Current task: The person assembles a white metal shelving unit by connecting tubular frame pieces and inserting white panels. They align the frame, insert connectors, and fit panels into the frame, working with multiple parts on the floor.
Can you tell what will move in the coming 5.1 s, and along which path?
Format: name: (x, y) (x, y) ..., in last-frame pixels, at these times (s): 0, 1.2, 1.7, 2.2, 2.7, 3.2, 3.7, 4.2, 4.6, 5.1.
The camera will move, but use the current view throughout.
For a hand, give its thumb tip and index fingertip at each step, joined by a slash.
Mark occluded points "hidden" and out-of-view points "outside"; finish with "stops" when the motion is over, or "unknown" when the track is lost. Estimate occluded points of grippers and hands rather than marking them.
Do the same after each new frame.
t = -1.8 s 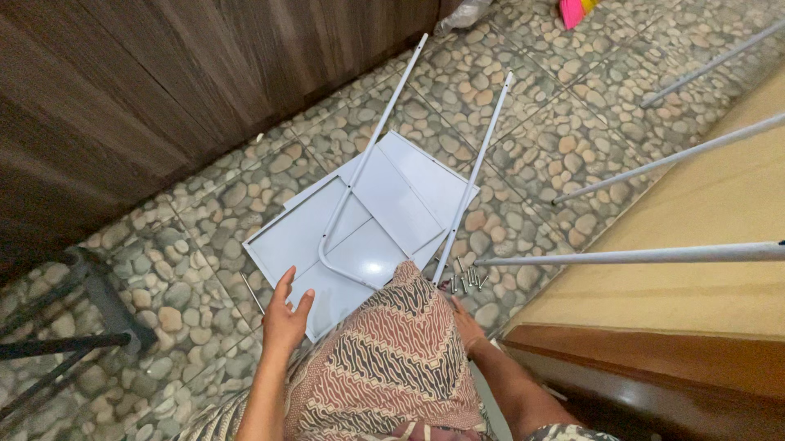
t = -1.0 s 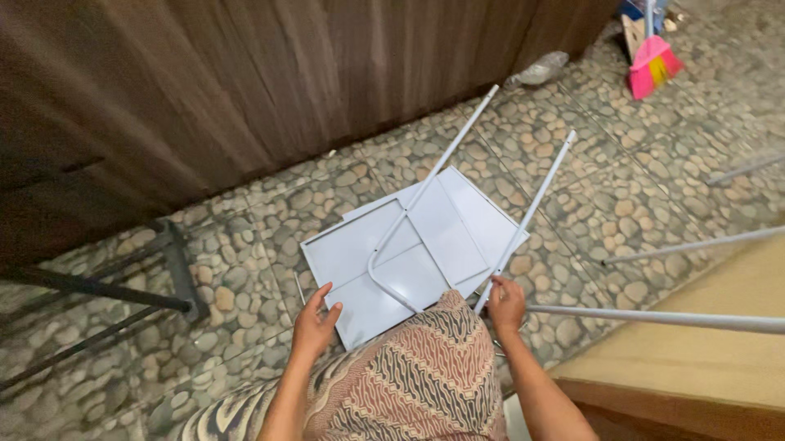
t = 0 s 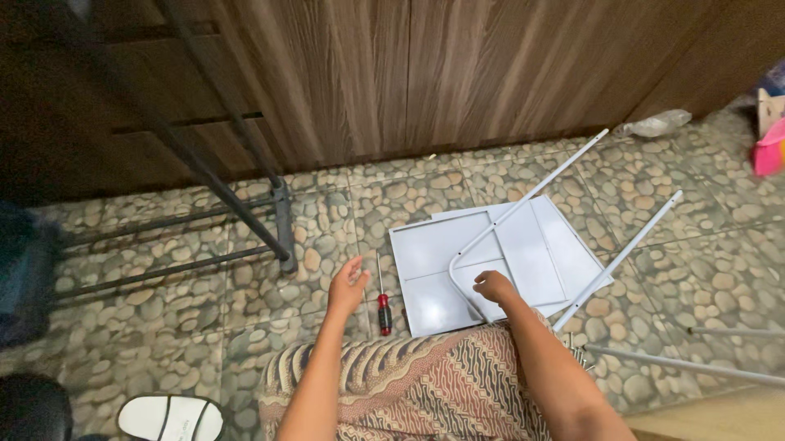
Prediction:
white U-shaped tube frame: (521, 202) (504, 154) (456, 156) (408, 169) (406, 190) (418, 198) (438, 194) stops
white square shelf panel: (449, 271) (449, 271) (449, 271) (449, 271) (449, 271) (449, 271) (448, 268) (486, 260) (481, 260) (451, 258)
left hand: (368, 273)/(359, 258) (443, 242)/(441, 231) (380, 214)/(382, 201) (303, 227)/(309, 216) (307, 244)/(313, 239) (317, 255)/(324, 255) (341, 255)/(343, 252) (342, 252)/(345, 248) (344, 251)/(345, 246) (345, 254)/(343, 242)
right hand: (474, 289)/(477, 282) (463, 237)/(460, 222) (546, 270)/(579, 256) (511, 264)/(502, 258) (473, 274)/(470, 265) (486, 262)/(491, 253) (509, 255)/(512, 255) (543, 254)/(548, 251) (546, 266)/(545, 265) (502, 269)/(513, 268)

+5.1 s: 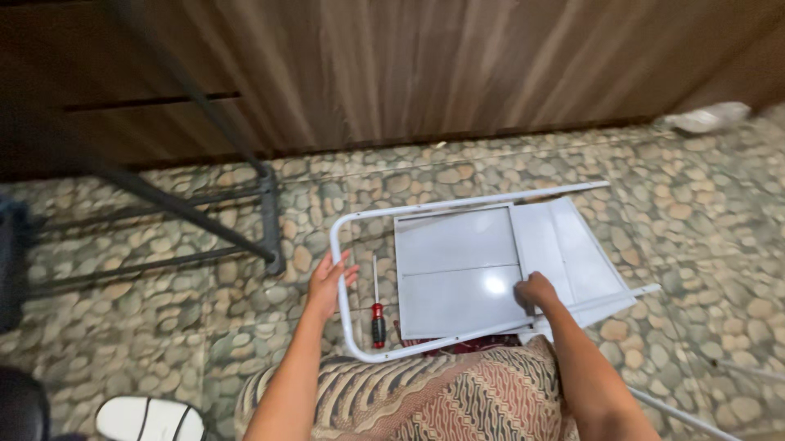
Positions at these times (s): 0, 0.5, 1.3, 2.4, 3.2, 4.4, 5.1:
white U-shaped tube frame: (454, 203) (455, 195) (447, 195) (472, 196) (490, 198) (459, 200) (463, 191)
white square shelf panel: (459, 269) (448, 256) (364, 242) (366, 241) (366, 241) hidden hidden
white square shelf panel: (537, 245) (537, 245) (537, 245) (505, 266) (507, 268) (377, 239) (372, 242)
left hand: (340, 263)/(340, 248) (342, 254)/(342, 236) (327, 259)/(334, 253) (343, 262)/(346, 247) (365, 255)/(367, 239) (326, 259)/(329, 244) (327, 248)/(331, 234)
right hand: (515, 286)/(527, 284) (507, 253)/(506, 268) (416, 254)/(413, 262) (552, 283)/(579, 279) (566, 268)/(560, 277) (421, 251)/(415, 257) (474, 286)/(476, 286)

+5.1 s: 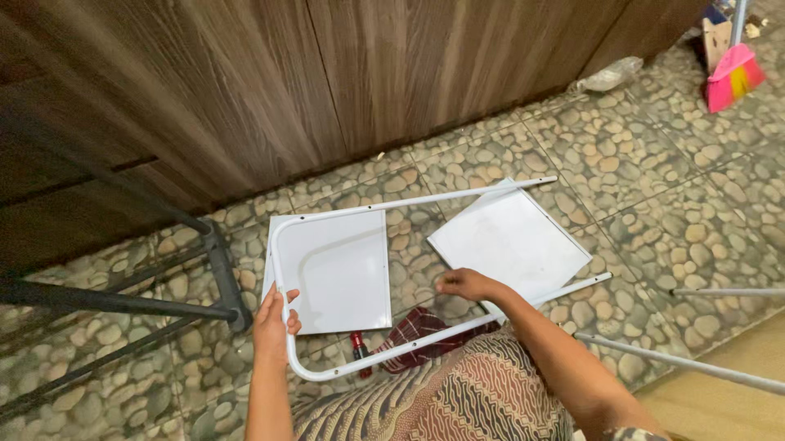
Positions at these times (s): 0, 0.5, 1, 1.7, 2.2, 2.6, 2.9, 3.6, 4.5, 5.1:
white U-shaped tube frame: (402, 202) (379, 209) (332, 216) (352, 228) (379, 200) (376, 195) (380, 197) (382, 199) (353, 226) (364, 264)
white square shelf panel: (509, 245) (509, 245) (509, 245) (509, 245) (509, 245) (509, 245) (509, 245) (525, 256) (647, 355) (747, 272)
left hand: (278, 295)/(280, 279) (253, 303)/(257, 293) (211, 341)/(205, 326) (282, 334)/(234, 320) (357, 339)/(347, 314) (354, 328)/(345, 307) (343, 319)/(342, 312) (341, 299)/(341, 287) (330, 290)/(329, 282) (321, 313)/(326, 299)
right hand: (437, 290)/(440, 289) (486, 319)/(487, 310) (445, 321)/(440, 312) (445, 313)/(440, 307) (435, 300)/(430, 287) (546, 276)/(548, 278) (539, 285)/(541, 290) (552, 264)/(552, 263) (653, 309)/(660, 298) (701, 265)/(715, 262)

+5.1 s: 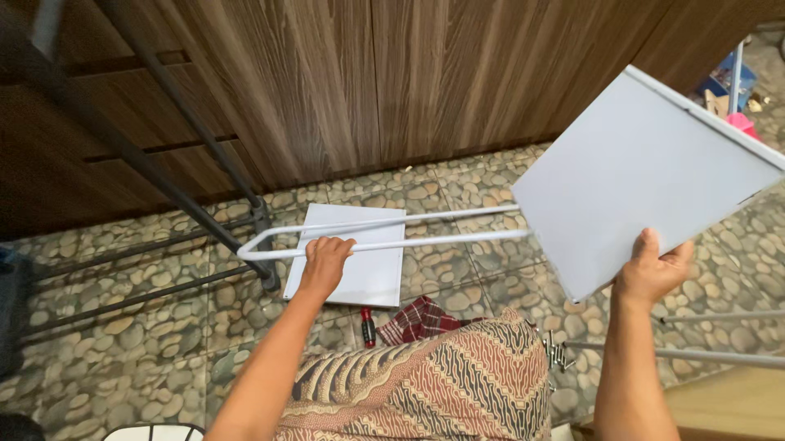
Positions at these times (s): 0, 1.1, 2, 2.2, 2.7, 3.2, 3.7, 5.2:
white U-shaped tube frame: (386, 220) (396, 163) (364, 158) (361, 159) (372, 151) (400, 154) (356, 162) (326, 169)
white square shelf panel: (635, 181) (502, 245) (484, 258) (494, 265) (487, 261) (503, 255) (495, 253) (490, 245)
left hand: (347, 254)/(353, 244) (390, 154)/(382, 158) (385, 199)/(398, 207) (374, 184)/(388, 193) (389, 183)/(396, 186) (417, 195)/(420, 194) (394, 199)/(401, 197) (360, 191)/(370, 190)
right hand: (650, 232)/(661, 231) (514, 265)/(530, 264) (490, 277)/(508, 270) (494, 279)/(510, 272) (484, 276)/(487, 269) (482, 268)/(483, 259) (471, 266)/(466, 260) (526, 287)/(521, 289)

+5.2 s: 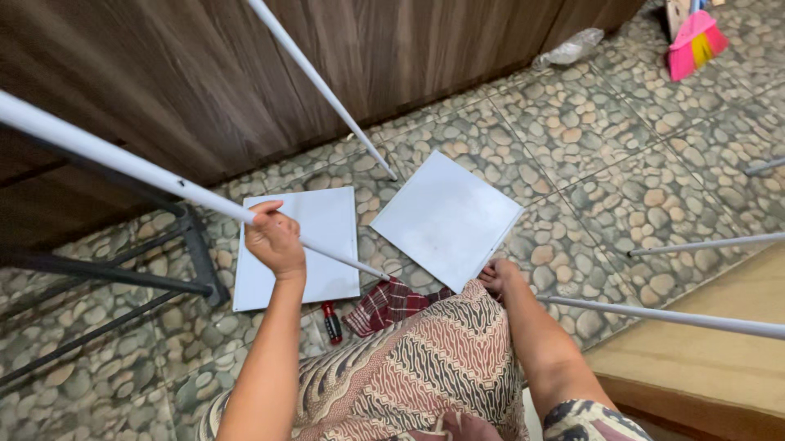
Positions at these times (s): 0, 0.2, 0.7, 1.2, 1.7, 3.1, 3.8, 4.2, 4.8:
white U-shaped tube frame: (208, 200) (208, 205) (207, 202) (194, 201) (233, 198) (281, 128) (206, 141) (191, 144) (288, 76)
white square shelf panel: (446, 219) (446, 219) (441, 225) (443, 223) (448, 223) (468, 223) (472, 218) (466, 215) (426, 242)
left hand: (259, 220)/(279, 208) (256, 222)/(276, 210) (260, 222)/(279, 210) (256, 227)/(276, 215) (278, 222)/(293, 214) (295, 132)/(317, 134) (225, 150)/(260, 148) (218, 160)/(250, 156) (295, 84)/(320, 72)
right hand: (489, 259)/(484, 262) (483, 260)/(480, 262) (470, 264)/(476, 264) (467, 259)/(468, 265) (463, 236)/(458, 229) (465, 252)/(466, 241) (472, 248)/(472, 237) (463, 250)/(466, 238) (452, 256)/(441, 249)

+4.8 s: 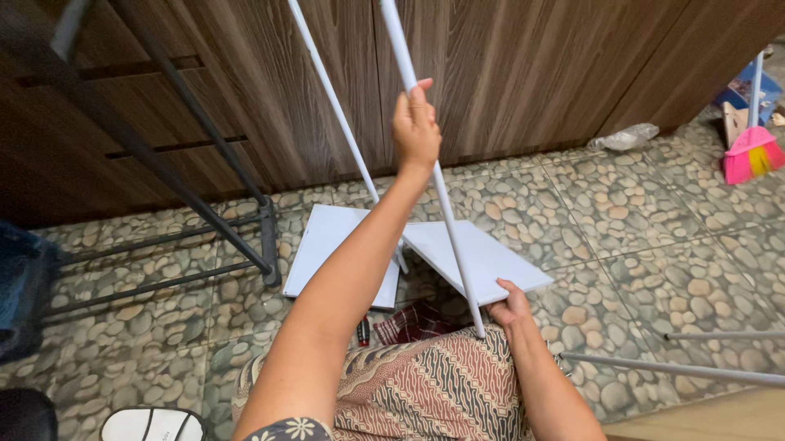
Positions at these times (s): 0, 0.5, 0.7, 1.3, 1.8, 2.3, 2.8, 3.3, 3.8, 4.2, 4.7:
white U-shaped tube frame: (411, 86) (479, 137) (497, 165) (519, 214) (499, 245) (512, 254) (509, 258) (485, 267) (510, 276) (510, 270) (534, 269)
white square shelf panel: (475, 260) (447, 288) (452, 297) (455, 303) (452, 292) (442, 287) (433, 278) (428, 265) (421, 280) (409, 270) (407, 263)
left hand: (416, 91)/(433, 87) (489, 125)/(481, 131) (507, 162)/(498, 168) (529, 219)/(523, 205) (386, 297)/(375, 297) (362, 269)/(359, 249) (346, 255)/(353, 236) (331, 234)/(336, 221) (351, 258)/(357, 248) (335, 238)/(354, 232) (365, 242)/(383, 231)
right hand: (497, 275)/(487, 269) (492, 293)/(479, 293) (492, 292)/(481, 296) (501, 293)/(488, 297) (499, 288)/(490, 292) (498, 288)/(485, 290) (485, 291)/(472, 290) (467, 279)/(454, 279) (461, 302)/(451, 301) (444, 305)/(439, 304) (435, 307)/(425, 310)

